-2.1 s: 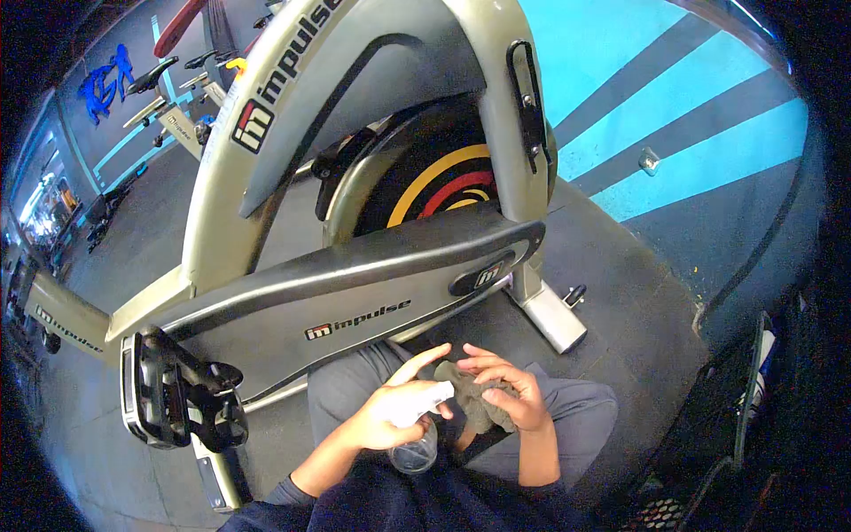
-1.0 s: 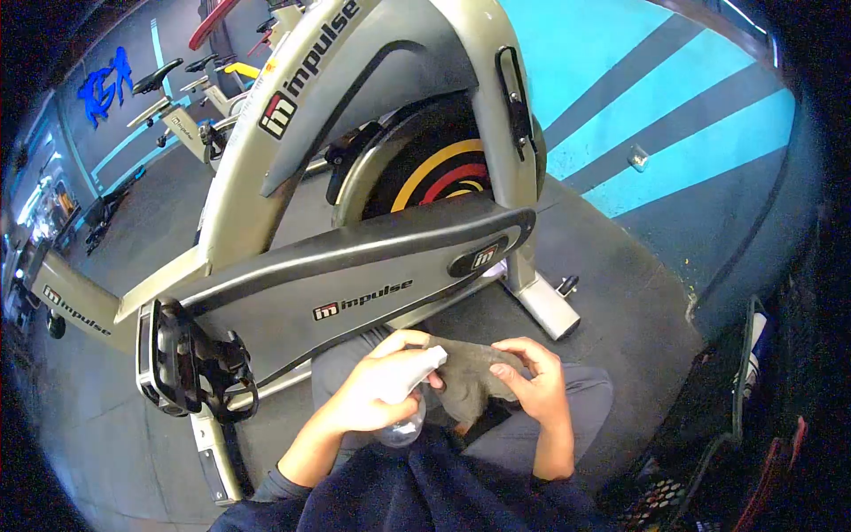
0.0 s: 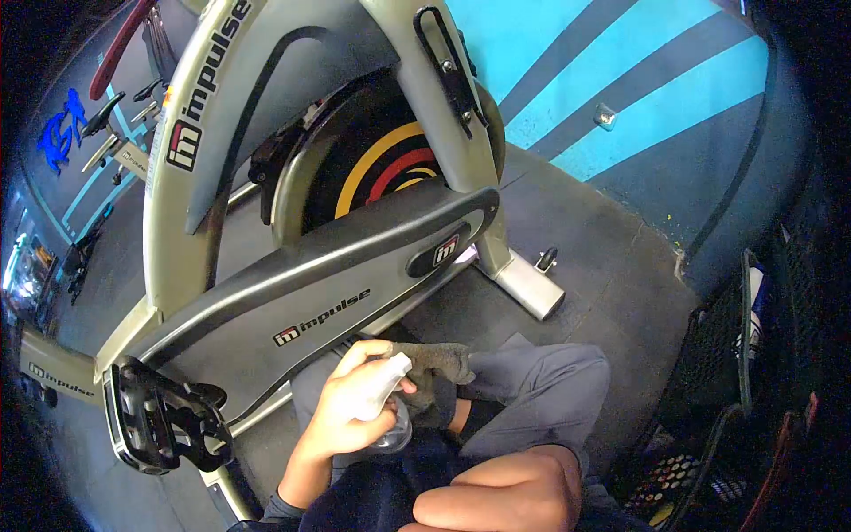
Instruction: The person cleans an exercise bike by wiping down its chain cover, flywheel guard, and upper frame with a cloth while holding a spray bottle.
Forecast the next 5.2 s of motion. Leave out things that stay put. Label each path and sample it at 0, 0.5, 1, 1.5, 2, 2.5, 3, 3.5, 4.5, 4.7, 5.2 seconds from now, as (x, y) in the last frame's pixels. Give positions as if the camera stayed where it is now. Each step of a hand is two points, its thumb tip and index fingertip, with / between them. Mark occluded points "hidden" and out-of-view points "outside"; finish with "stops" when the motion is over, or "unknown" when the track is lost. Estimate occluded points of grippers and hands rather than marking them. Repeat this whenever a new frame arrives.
clear spray bottle with white trigger head: (386, 408) (375, 400) (371, 391) (361, 373) (351, 381) (316, 395) (310, 369) (323, 367) (329, 362) (334, 368) (342, 379)
gray-green cleaning cloth: (433, 376) (424, 360) (463, 389) (524, 367) (504, 361) (436, 308) (378, 276) (398, 307) (404, 309) (402, 307) (401, 318)
left hand: (385, 410)/(407, 366) (373, 403)/(393, 357) (391, 394)/(390, 346) (373, 368)/(357, 314) (364, 381)/(335, 315) (327, 398)/(301, 330) (319, 374)/(303, 322) (331, 373)/(317, 318) (337, 366)/(326, 315) (341, 374)/(334, 321) (350, 381)/(343, 329)
right hand: outside (360, 483)/(400, 452) (464, 382)/(470, 369) (534, 350)/(539, 334) (524, 339)/(523, 321) (443, 303)/(465, 261) (329, 312)/(363, 257) (359, 326)/(378, 287) (372, 331)/(381, 296) (374, 330)/(386, 295) (375, 339)/(387, 305)

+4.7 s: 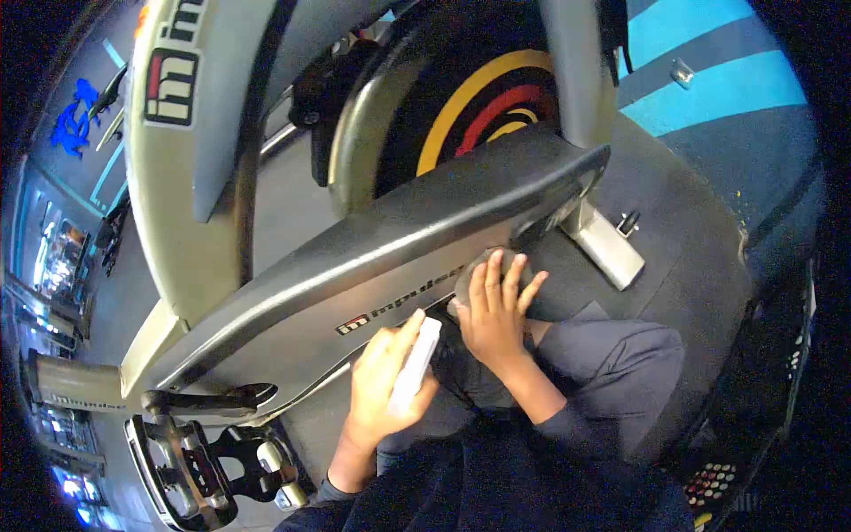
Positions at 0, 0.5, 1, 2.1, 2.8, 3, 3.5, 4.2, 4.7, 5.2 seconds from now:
clear spray bottle with white trigger head: (418, 368) (428, 384) (425, 381) (423, 377) (421, 377) (420, 376) (417, 373) (430, 371) (420, 378) (390, 433)
gray-green cleaning cloth: (489, 278) (487, 291) (497, 275) (499, 242) (482, 268) (559, 261) (511, 195) (522, 190) (531, 251) (464, 402)
left hand: (423, 372)/(419, 312) (435, 382)/(433, 324) (431, 381)/(431, 322) (430, 375)/(432, 319) (427, 375)/(430, 320) (427, 375)/(429, 319) (428, 379)/(425, 317) (437, 381)/(437, 317) (430, 386)/(424, 319) (400, 444)/(421, 412)
right hand: (454, 304)/(472, 264) (453, 313)/(472, 275) (450, 297)/(473, 256) (455, 265)/(494, 203) (461, 285)/(497, 225) (594, 234)/(585, 168) (432, 235)/(455, 154) (465, 212)/(503, 141) (516, 291)/(534, 206) (500, 377)/(458, 316)

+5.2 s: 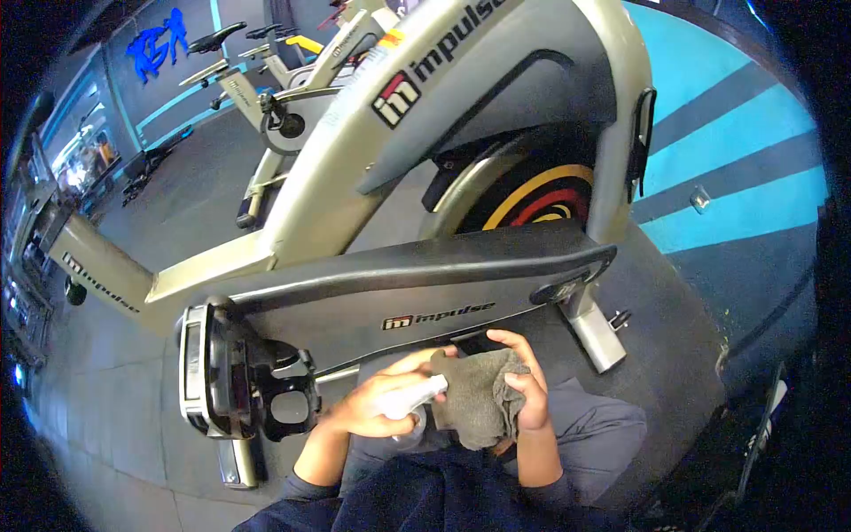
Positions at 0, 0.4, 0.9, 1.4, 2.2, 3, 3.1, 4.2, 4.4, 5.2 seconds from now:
clear spray bottle with white trigger head: (410, 410) (391, 426) (382, 436) (389, 445) (367, 439) (382, 443) (384, 447) (394, 452) (402, 453) (390, 447)
gray-green cleaning cloth: (477, 395) (438, 403) (427, 416) (422, 427) (425, 412) (479, 376) (462, 371) (440, 413) (441, 402) (436, 397)
left hand: (413, 422)/(442, 396) (394, 434)/(426, 401) (385, 449)/(416, 409) (394, 454)/(420, 422) (374, 444)/(393, 413) (387, 455)/(417, 427) (397, 465)/(427, 435) (394, 457)/(430, 398) (400, 460)/(437, 394) (387, 451)/(406, 383)
right hand: (510, 378)/(487, 333) (456, 404)/(455, 357) (447, 408)/(450, 392) (436, 429)/(425, 397) (432, 433)/(435, 386) (477, 388)/(485, 347) (450, 414)/(465, 356) (461, 428)/(464, 367) (452, 411)/(453, 363) (473, 389)/(489, 341)

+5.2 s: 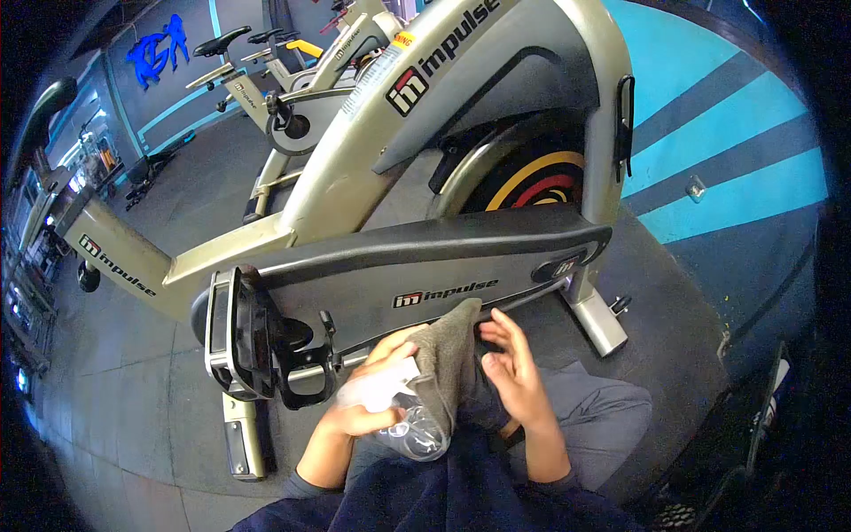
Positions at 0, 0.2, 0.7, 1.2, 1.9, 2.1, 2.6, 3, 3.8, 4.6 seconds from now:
clear spray bottle with white trigger head: (404, 412) (401, 415) (406, 413) (424, 426) (424, 410) (423, 404) (434, 417) (438, 414) (389, 388) (383, 384)
gray-green cleaning cloth: (447, 362) (445, 368) (518, 347) (496, 391) (526, 241) (527, 225) (536, 235) (536, 244) (518, 271) (490, 332)
left hand: (400, 420)/(419, 346) (396, 424)/(409, 344) (408, 430)/(441, 373) (434, 451)/(482, 409) (419, 418)/(460, 376) (420, 407)/(454, 343) (435, 413)/(467, 337) (437, 407)/(464, 336) (387, 380)/(385, 313) (386, 376)/(385, 312)
right hand: (481, 358)/(494, 314) (474, 385)/(471, 357) (533, 348)/(548, 307) (502, 411)/(449, 365) (555, 205)/(581, 172) (554, 167)/(579, 141) (561, 174)/(582, 143) (554, 196)/(580, 156) (569, 237)/(575, 227) (564, 302)/(573, 296)

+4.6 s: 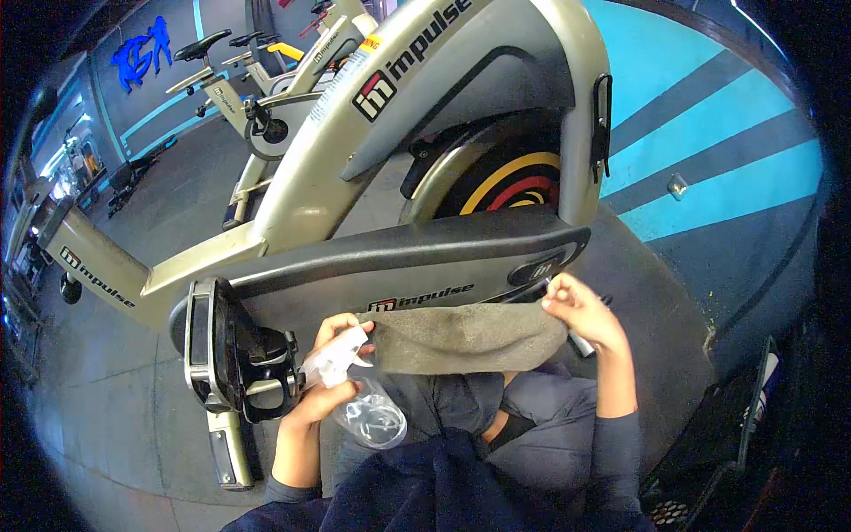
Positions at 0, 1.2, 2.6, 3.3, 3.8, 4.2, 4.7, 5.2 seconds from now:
clear spray bottle with white trigger head: (358, 392) (363, 405) (374, 417) (403, 421) (396, 419) (397, 419) (378, 421) (385, 420)
gray-green cleaning cloth: (465, 338) (491, 342) (543, 357) (462, 382) (447, 377) (447, 385) (434, 389) (467, 382)
left hand: (360, 385)/(357, 320) (357, 398)/(370, 334) (384, 424)/(409, 373) (416, 423)/(446, 366) (411, 423)/(441, 368) (412, 421)/(444, 366) (377, 426)/(414, 378) (382, 431)/(418, 374)
right hand: (541, 305)/(550, 299) (595, 297)/(601, 275) (637, 308)/(666, 269) (461, 373)/(476, 335) (456, 383)/(461, 335) (470, 387)/(470, 341) (480, 393)/(484, 370) (513, 368)/(528, 354)

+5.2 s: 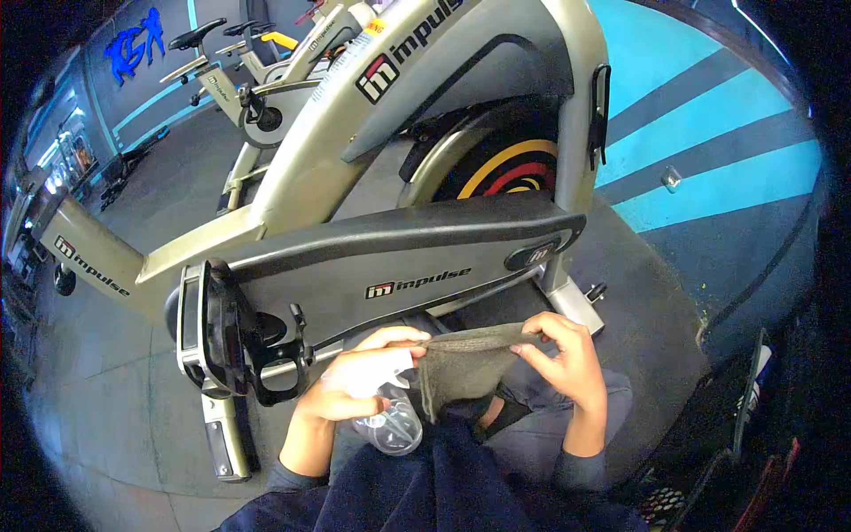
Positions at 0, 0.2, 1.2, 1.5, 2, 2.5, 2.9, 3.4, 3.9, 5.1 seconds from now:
clear spray bottle with white trigger head: (387, 403) (383, 399) (455, 444) (428, 401) (425, 337) (421, 309) (409, 308) (403, 329) (388, 327) (391, 343)
gray-green cleaning cloth: (468, 364) (460, 364) (482, 360) (524, 344) (564, 345) (582, 288) (507, 215) (468, 215) (472, 220) (480, 218)
left hand: (384, 414)/(419, 356) (381, 409)/(414, 351) (449, 459)/(507, 432) (444, 401)/(474, 348) (432, 335)/(439, 269) (426, 320)/(434, 248) (418, 316)/(419, 254) (430, 338)/(419, 303) (397, 326)/(389, 296) (408, 350)/(416, 325)
right hand: (513, 350)/(527, 336) (509, 364)/(518, 344) (566, 361)/(509, 341) (551, 365)/(538, 332) (582, 363)/(576, 332) (587, 313)/(601, 284) (474, 287)/(497, 208) (412, 238)/(425, 202) (420, 248)/(434, 205) (442, 244)/(454, 204)

